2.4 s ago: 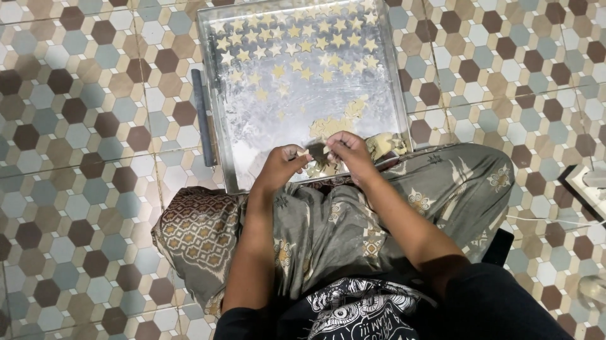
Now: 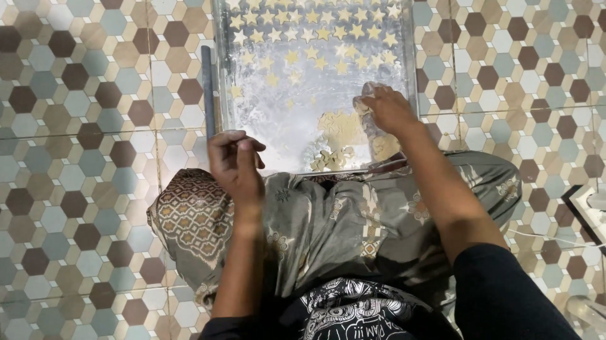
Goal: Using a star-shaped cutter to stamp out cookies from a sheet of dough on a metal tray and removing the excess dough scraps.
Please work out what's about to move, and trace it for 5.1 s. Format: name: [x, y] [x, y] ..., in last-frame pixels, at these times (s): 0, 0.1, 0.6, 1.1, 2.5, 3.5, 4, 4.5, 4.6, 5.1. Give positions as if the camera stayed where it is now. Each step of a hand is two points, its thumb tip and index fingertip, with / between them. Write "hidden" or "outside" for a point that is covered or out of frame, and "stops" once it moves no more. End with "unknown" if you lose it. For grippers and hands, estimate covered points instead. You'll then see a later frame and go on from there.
stamped dough sheet: [340, 127] [340, 127] [340, 127] [340, 127] [346, 129] [354, 132] [352, 131] [346, 135] stops
left hand: [242, 143]/[240, 140] [243, 135]/[244, 134] [245, 126]/[244, 123] [248, 126]/[249, 123] [312, 120]/[311, 119] [355, 128]/[356, 122] [344, 127]/[344, 121] [338, 127]/[342, 125] stops
right hand: [375, 110]/[364, 100] [372, 111]/[366, 101] [375, 113]/[375, 107] [366, 117]/[368, 115] [368, 122]/[367, 119] [363, 118]/[361, 116] [362, 117]/[360, 112] [354, 127]/[349, 116] [352, 130]/[351, 123] [359, 122]/[355, 121]

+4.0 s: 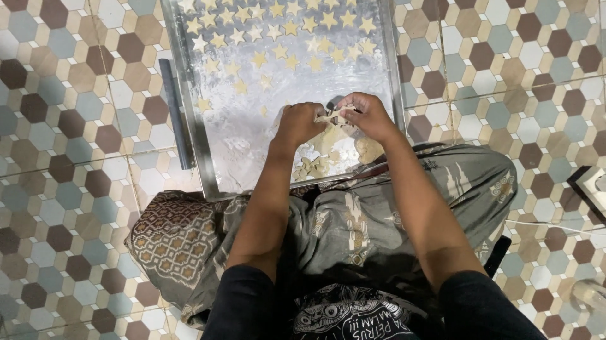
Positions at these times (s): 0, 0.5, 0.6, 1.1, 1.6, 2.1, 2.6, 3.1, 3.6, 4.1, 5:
stamped dough sheet: [330, 131] [326, 136] [325, 135] [326, 136] [323, 139] [324, 139] [325, 138] [324, 139] [322, 139] stops
star-shaped dough cookie: hidden hidden hidden [337, 113] [337, 95] stops
star-shaped dough cookie: hidden hidden hidden hidden hidden hidden [323, 121] [327, 121] [354, 107] stops
left hand: [325, 124]/[325, 117] [319, 125]/[323, 122] [319, 125]/[323, 122] [319, 126]/[321, 123] [318, 122]/[323, 121] [316, 131]/[318, 116] [316, 131]/[315, 126] [313, 127]/[314, 123] [305, 124]/[309, 118] [302, 131]/[302, 129] [308, 129]/[307, 127]
right hand: [341, 113]/[340, 107] [335, 124]/[330, 111] [334, 127]/[332, 118] [340, 117]/[336, 116] [322, 127]/[321, 111] [327, 126]/[324, 123] [328, 124]/[325, 123] [328, 123]/[328, 123] [329, 121]/[324, 119] [319, 136]/[317, 125] [318, 131]/[320, 126]

